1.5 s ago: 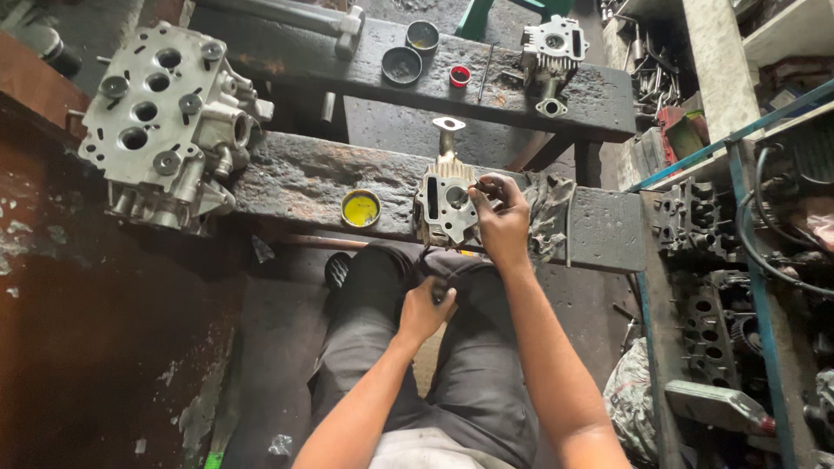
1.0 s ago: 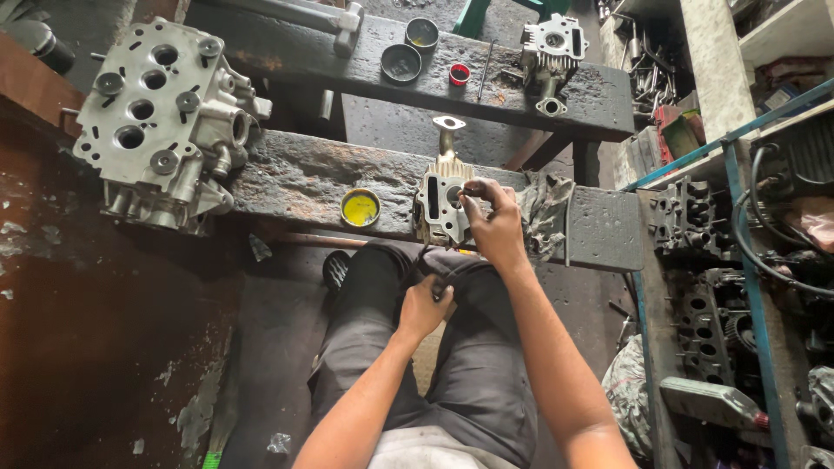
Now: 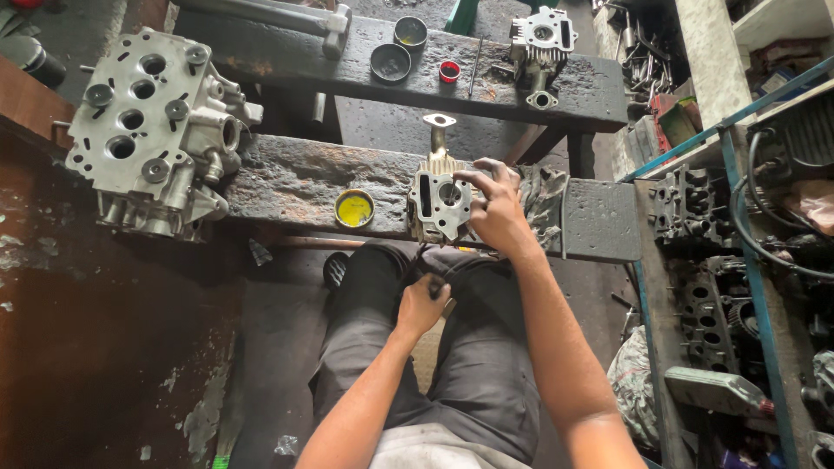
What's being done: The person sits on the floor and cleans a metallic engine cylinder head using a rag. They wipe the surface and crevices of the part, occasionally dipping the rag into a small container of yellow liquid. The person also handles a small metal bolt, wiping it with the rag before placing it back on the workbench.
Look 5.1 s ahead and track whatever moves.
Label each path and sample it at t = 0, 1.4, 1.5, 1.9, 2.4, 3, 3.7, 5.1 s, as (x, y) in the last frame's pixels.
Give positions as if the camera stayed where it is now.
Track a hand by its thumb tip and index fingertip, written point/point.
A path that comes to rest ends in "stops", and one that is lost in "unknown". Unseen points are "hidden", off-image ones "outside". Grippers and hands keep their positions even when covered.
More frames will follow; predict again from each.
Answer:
short grey rubber hose: (563, 218) (563, 218) (573, 218) (572, 226) (449, 308) (440, 276) hidden hidden
left hand: (449, 285)/(441, 283) (448, 288)/(442, 285) (448, 290)/(442, 288) (451, 296)/(445, 293) (435, 292)/(429, 270) (432, 274)/(414, 249) (474, 237)/(462, 201) (468, 236)/(460, 220)
right hand: (483, 206)/(458, 178) (546, 229)/(558, 213) (557, 248)/(571, 240) (551, 262)/(550, 263) (459, 323)/(458, 317) (420, 290)/(414, 267) (439, 266)/(437, 248) (442, 260)/(438, 242)

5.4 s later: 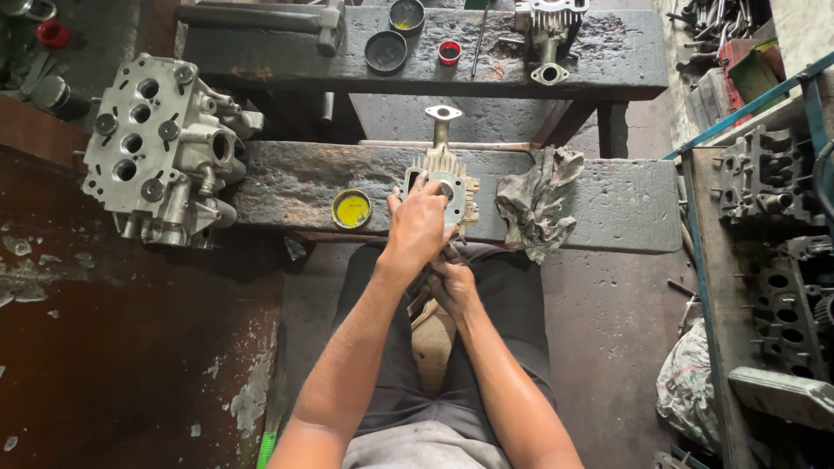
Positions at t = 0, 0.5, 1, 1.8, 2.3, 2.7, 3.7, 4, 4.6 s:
small finned cylinder head with intake pipe: (439, 193) (440, 192) (441, 190) (440, 192) (438, 196) (440, 198) (433, 195) (432, 194) (448, 216)
left hand: (453, 229)/(444, 211) (454, 226)/(445, 208) (454, 225)/(444, 208) (451, 225)/(441, 209) (451, 228)/(426, 163) (454, 230)/(429, 166) (426, 222)/(390, 217) (428, 226)/(391, 215) (441, 221)/(428, 227)
right hand: (433, 258)/(432, 236) (435, 254)/(434, 234) (439, 252)/(436, 238) (436, 254)/(436, 252) (429, 266)/(434, 260) (427, 271)/(440, 252) (429, 264)/(426, 260) (442, 254)/(439, 254) (436, 257)/(427, 262)

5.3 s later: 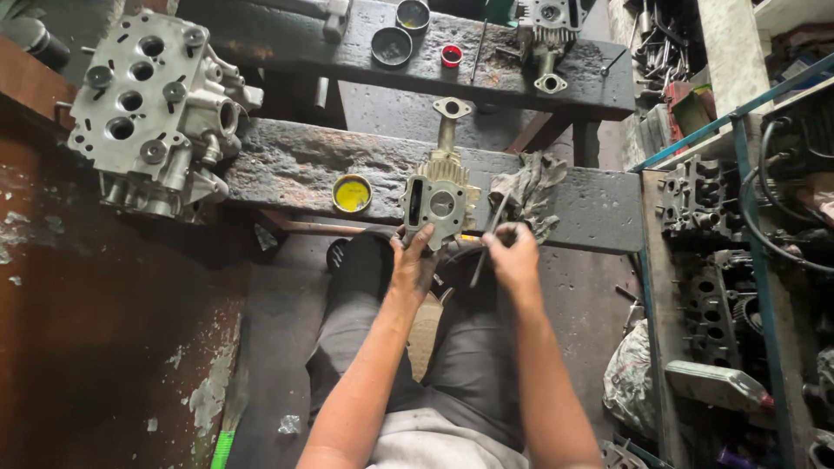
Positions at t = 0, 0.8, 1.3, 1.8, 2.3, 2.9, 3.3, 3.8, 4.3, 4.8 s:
short grey rubber hose: (490, 236) (474, 166) stops
small metal engine valve: hidden (438, 208) (490, 149) (443, 277) hidden hidden hidden hidden hidden hidden
left hand: (431, 230)/(413, 219) (430, 234)/(430, 221) (434, 228)/(426, 217) (454, 241)/(441, 256) (416, 255)/(414, 248) (413, 278)/(412, 266) (414, 272)/(411, 265) (419, 261)/(409, 247) (412, 259)/(411, 258) (429, 265)/(427, 257)
right hand: (487, 236)/(498, 231) (433, 213)/(443, 197) (503, 149)/(511, 139) (444, 273)/(444, 275) (443, 271)/(439, 274) (436, 266)/(437, 259) (442, 268)/(438, 267) (440, 256)/(438, 272) (341, 231)/(332, 209) (335, 222)/(329, 212)

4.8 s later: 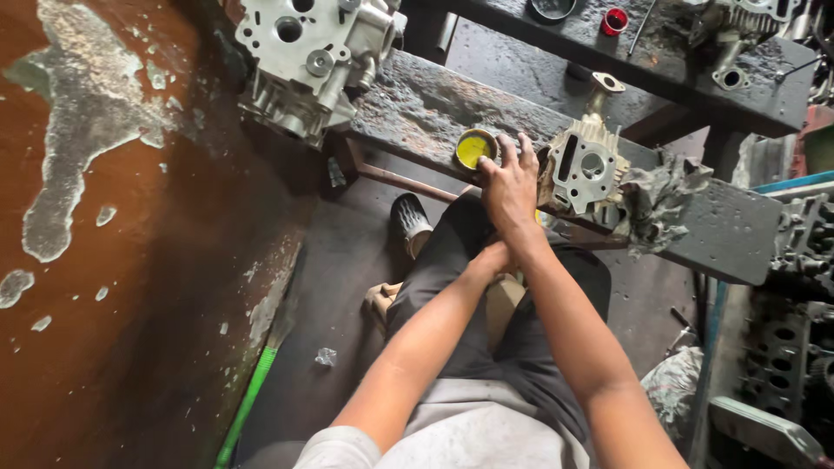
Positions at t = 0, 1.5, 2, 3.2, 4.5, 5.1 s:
small metal engine valve: hidden hidden hidden (798, 413) (762, 429) (734, 424)
left hand: (526, 245)/(523, 236) (526, 260)/(531, 239) (526, 255)/(529, 237) (796, 385)/(806, 355) (791, 426)/(804, 425) (756, 418)/(774, 416)
right hand: (482, 176)/(479, 163) (498, 181)/(496, 168) (502, 180)/(500, 167) (703, 440)/(800, 373) (646, 423)/(762, 436) (640, 414)/(754, 418)

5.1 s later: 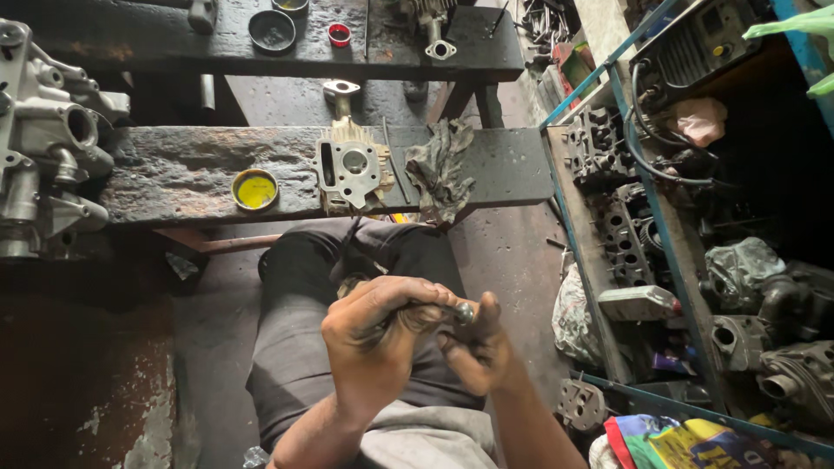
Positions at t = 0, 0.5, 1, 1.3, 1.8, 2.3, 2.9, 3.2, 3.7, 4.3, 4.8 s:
small metal engine valve: (464, 311) (461, 315) (457, 317) (452, 311) (448, 311) (450, 308) (445, 310) (451, 319) (442, 309) stops
left hand: (432, 303)/(432, 294) (428, 300)/(432, 294) (428, 306)/(429, 294) (421, 299)/(424, 289) (419, 300)/(415, 288) (425, 301)/(415, 286) (425, 303)/(413, 286) (434, 308)/(421, 292) (425, 300)/(408, 290) (420, 294)/(406, 285) (421, 289)/(408, 283)
right hand: (446, 343)/(492, 292) (455, 335)/(462, 286) (445, 341)/(445, 297) (452, 334)/(453, 295) (438, 340)/(431, 318) (442, 327)/(475, 290) (441, 324)/(450, 305) (435, 327)/(445, 300) (429, 324)/(465, 294) (428, 328)/(428, 313) (432, 320)/(466, 296)

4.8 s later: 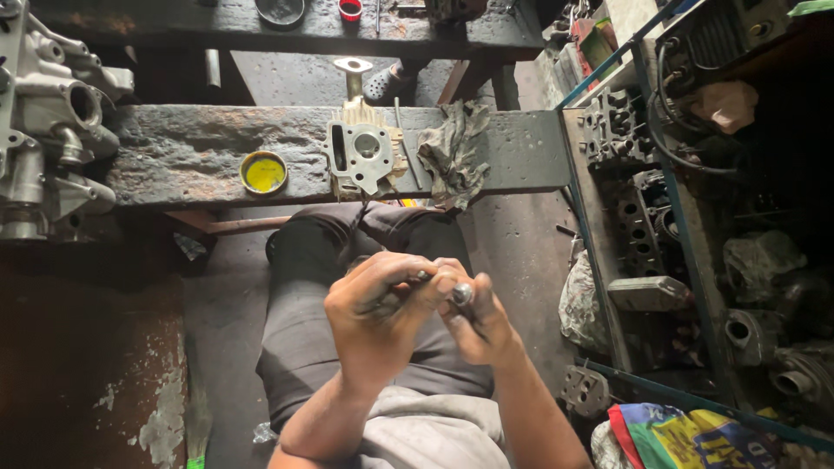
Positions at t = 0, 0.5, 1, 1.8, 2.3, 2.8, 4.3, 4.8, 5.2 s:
small metal engine valve: (461, 294) (464, 293) (459, 288) (388, 263) (382, 260) (382, 248) (388, 251) (387, 251) (378, 236)
left hand: (446, 279)/(433, 273) (450, 275)/(435, 268) (445, 270)/(430, 266) (390, 248)/(379, 244) (384, 240)/(373, 237) (386, 235)/(374, 233) (384, 230)/(372, 230) (383, 229)/(372, 230) (386, 235)/(380, 230)
right hand: (450, 309)/(490, 288) (448, 302)/(471, 279) (450, 299)/(467, 262) (401, 224)/(399, 168) (406, 217)/(385, 170) (427, 169)/(415, 111) (378, 30)/outside (376, 31)/outside (424, 94)/(416, 17)

